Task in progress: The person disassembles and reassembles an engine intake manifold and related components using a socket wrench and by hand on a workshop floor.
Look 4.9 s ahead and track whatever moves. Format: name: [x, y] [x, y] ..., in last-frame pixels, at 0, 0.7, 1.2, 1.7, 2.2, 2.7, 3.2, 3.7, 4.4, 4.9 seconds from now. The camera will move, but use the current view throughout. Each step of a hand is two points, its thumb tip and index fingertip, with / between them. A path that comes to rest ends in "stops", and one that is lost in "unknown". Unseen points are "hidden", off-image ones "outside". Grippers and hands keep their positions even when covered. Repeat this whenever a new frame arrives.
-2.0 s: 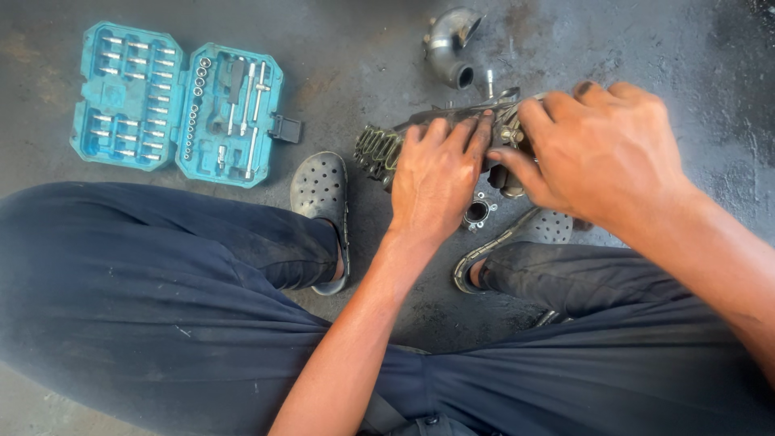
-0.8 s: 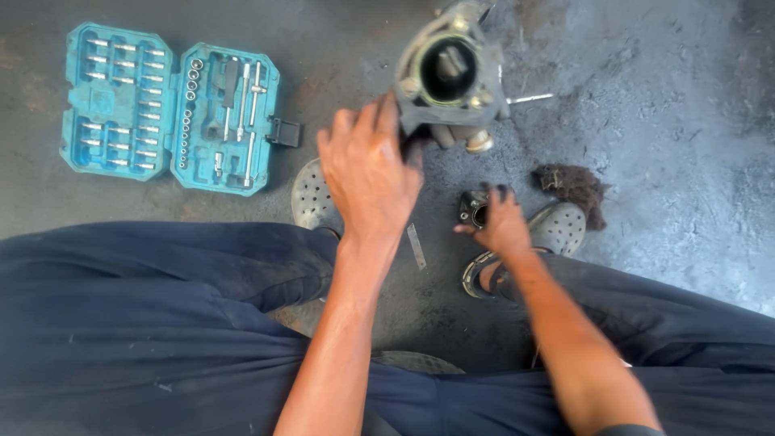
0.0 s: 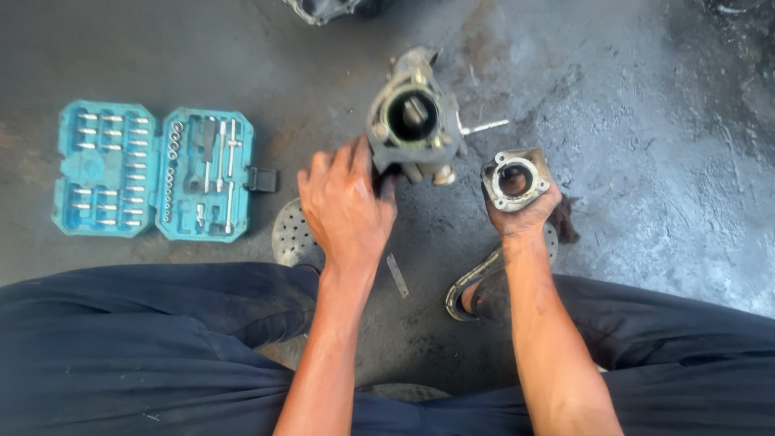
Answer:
engine intake manifold: [406, 136] [436, 141] [432, 146] [438, 139] [462, 147] [460, 159] [461, 156] [449, 138] [450, 125] [453, 127]
small metal flanged housing: [515, 180] [412, 60] [379, 84] stops
thin metal scraper blade: [397, 275] [397, 275] [397, 275] [397, 275] hidden hidden hidden hidden hidden [545, 226]
dark brown rag: [563, 220] [563, 220] [563, 220] [563, 220] [563, 220] [563, 220] [563, 220] [563, 220] [549, 207] [538, 203]
left hand: [390, 179]/[363, 135] [416, 183]/[414, 119] [413, 195]/[398, 131] [416, 185]/[401, 137] [424, 176]/[423, 123] [422, 191]/[439, 137] [425, 188]/[433, 132] [419, 172]/[412, 126] [426, 161]/[419, 116] [427, 161]/[421, 117]
right hand: [534, 149]/[523, 155] [404, 66]/[412, 40] [389, 78]/[380, 59] [526, 123]/[540, 124] [405, 285]/[412, 268] [394, 284]/[401, 278] [396, 289]/[393, 269] [540, 182]/[538, 186] [569, 211]/[573, 208] [548, 218]/[569, 225]

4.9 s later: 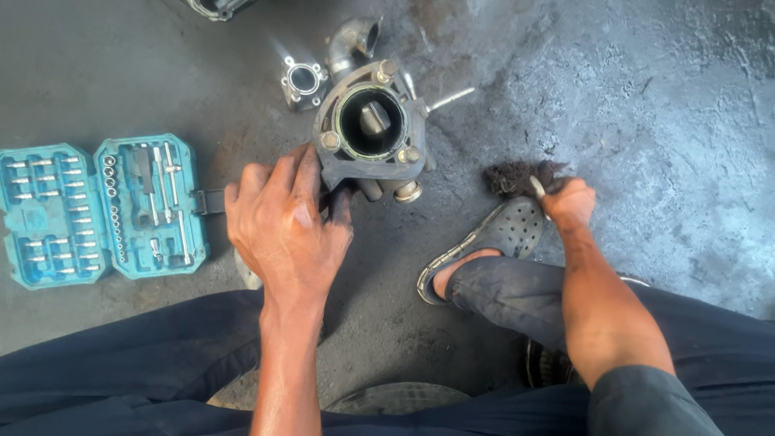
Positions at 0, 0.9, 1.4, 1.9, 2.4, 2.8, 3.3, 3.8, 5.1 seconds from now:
engine intake manifold: [363, 145] [380, 166] [372, 175] [368, 174] [371, 175] [374, 171] [376, 173] [367, 167] [356, 143]
thin metal scraper blade: [539, 190] [460, 125] [434, 221] [403, 267] [395, 295] [420, 234] [421, 258] [438, 307] [395, 262]
left hand: [343, 189]/[317, 144] [346, 201]/[337, 146] [328, 205]/[324, 155] [327, 204]/[320, 149] [321, 201]/[323, 152] [329, 203]/[326, 159] [331, 204]/[331, 159] [337, 210]/[314, 164] [353, 198]/[317, 179]
right hand: [537, 187]/[562, 191] [496, 107]/[495, 97] [462, 158]/[468, 164] [463, 177]/[463, 177] [463, 193]/[449, 172] [468, 180]/[456, 162] [464, 190]/[461, 170] [470, 206]/[466, 186] [419, 188]/[426, 167]

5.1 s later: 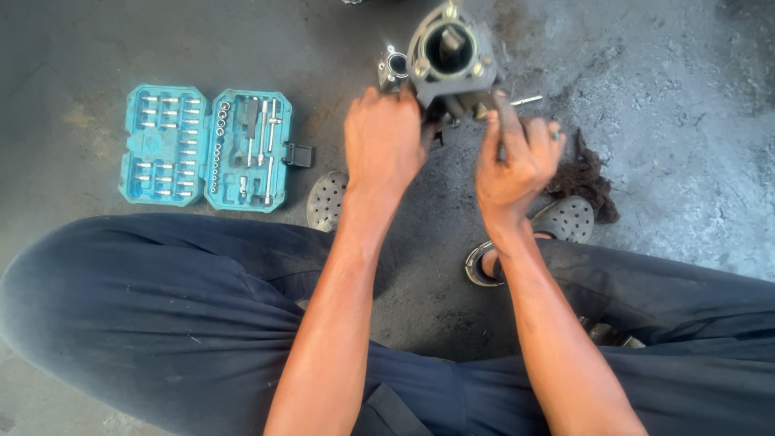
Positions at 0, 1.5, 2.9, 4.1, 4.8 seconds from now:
engine intake manifold: [442, 79] [450, 84] [471, 109] [460, 115] [460, 106]
thin metal scraper blade: [494, 97] [502, 100] [461, 123] [473, 222] [473, 222]
left hand: [428, 127]/[404, 105] [435, 128]/[409, 109] [441, 131]/[434, 109] [406, 122]/[419, 91] [423, 120]/[415, 96]
right hand: [488, 117]/[498, 99] [492, 122]/[503, 105] [471, 133]/[477, 122] outside outside

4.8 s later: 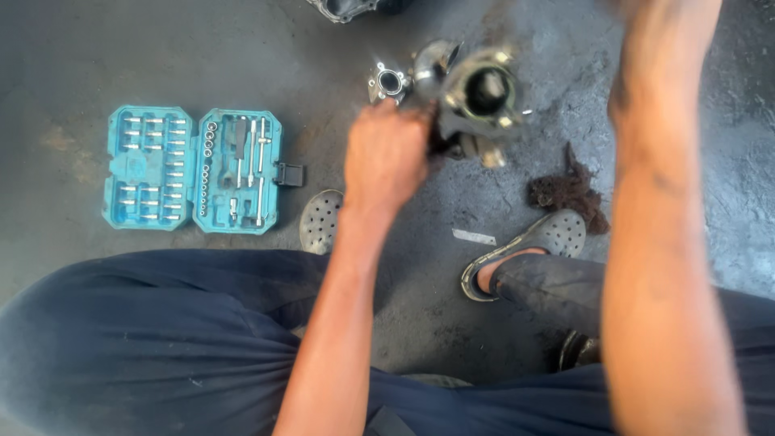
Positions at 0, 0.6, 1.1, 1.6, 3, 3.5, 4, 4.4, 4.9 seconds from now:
engine intake manifold: [466, 119] [400, 97] [420, 199] [414, 197] [381, 165] stops
ratchet wrench with extension: [531, 114] [531, 114] [531, 114] [531, 114] [536, 101] [354, 152] [378, 180] [363, 193] [374, 194]
short chrome socket: hidden [517, 92] [517, 92] [517, 92] [513, 93] hidden hidden hidden [230, 170]
left hand: [432, 138]/[424, 113] [389, 125]/[354, 93] [405, 178]/[388, 147] [403, 169]/[386, 141] [485, 103]/[512, 77] [318, 176]/[338, 137] [196, 191]/[181, 172] [196, 177]/[193, 170] [160, 187]/[154, 191]
right hand: outside [472, 97]/[437, 114] [462, 137]/[438, 155] [441, 160]/[426, 160] [565, 72]/[534, 116] [339, 133]/[334, 150] [371, 167]/[371, 175] [358, 183]/[358, 190] [369, 185]/[369, 191]

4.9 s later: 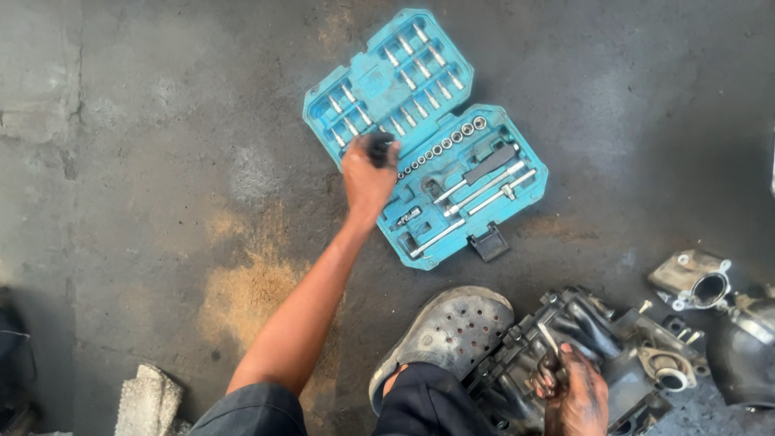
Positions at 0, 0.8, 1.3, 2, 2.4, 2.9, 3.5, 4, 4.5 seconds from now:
ratchet wrench with extension: [558, 354] [550, 390] [559, 374] [565, 391] [560, 382] [558, 386] [630, 418] outside outside
chrome bit socket: [409, 119] [409, 119] [409, 119] [409, 119] [409, 119] [472, 178] [599, 297] [673, 402] outside
left hand: [400, 144]/[391, 139] [423, 145]/[436, 137] [386, 128]/[380, 121] [396, 135]/[404, 124] [403, 139]/[416, 133] [424, 155]/[435, 146] [577, 305]/[573, 291] [626, 407]/[647, 391] [627, 427]/[644, 423]
right hand: [569, 352]/[557, 347] [556, 390]/[553, 387] [569, 380]/[556, 378] [577, 396]/[561, 390] [574, 387]/[559, 384] [572, 390]/[558, 394] [629, 422]/[607, 419] outside outside

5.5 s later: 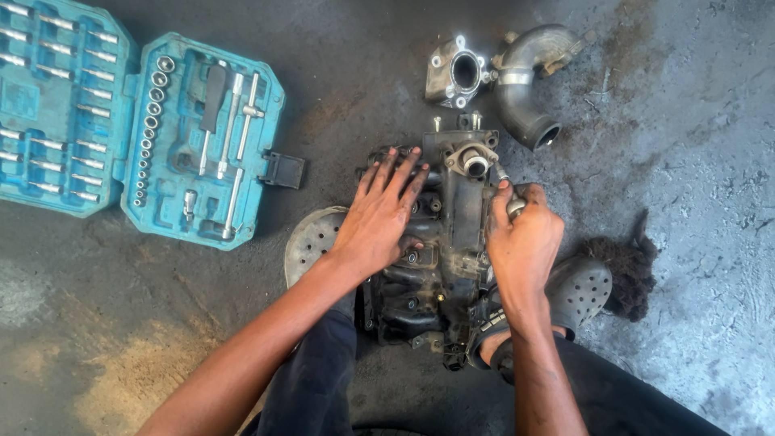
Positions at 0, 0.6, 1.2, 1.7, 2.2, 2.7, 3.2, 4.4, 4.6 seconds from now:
engine intake manifold: [438, 242] [437, 247] [408, 227] stops
ratchet wrench with extension: [513, 203] [515, 194] [407, 256] [315, 243] [358, 299] [390, 253] [405, 259] [457, 270] [475, 276]
chrome bit socket: [499, 173] [501, 175] [385, 215] [222, 230] [55, 177] [33, 110] hidden outside outside
chrome bit socket: [98, 93] [98, 93] [98, 93] [98, 93] [98, 93] [98, 93] [98, 93] [368, 214] [404, 227]
left hand: [416, 250]/[421, 164] [421, 249]/[428, 170] [395, 197]/[410, 199] [234, 197]/[262, 194] [50, 184]/[69, 166] [62, 105]/[33, 105] [69, 79]/[37, 59] [350, 228]/[357, 199] [366, 240]/[370, 214]
right hand: [503, 184]/[508, 201] [511, 181]/[528, 189] [419, 218]/[414, 230] [288, 240]/[296, 256] [320, 276]/[329, 274] [365, 239]/[369, 236] [383, 244]/[386, 240] [430, 247]/[412, 252] [447, 251]/[429, 257]

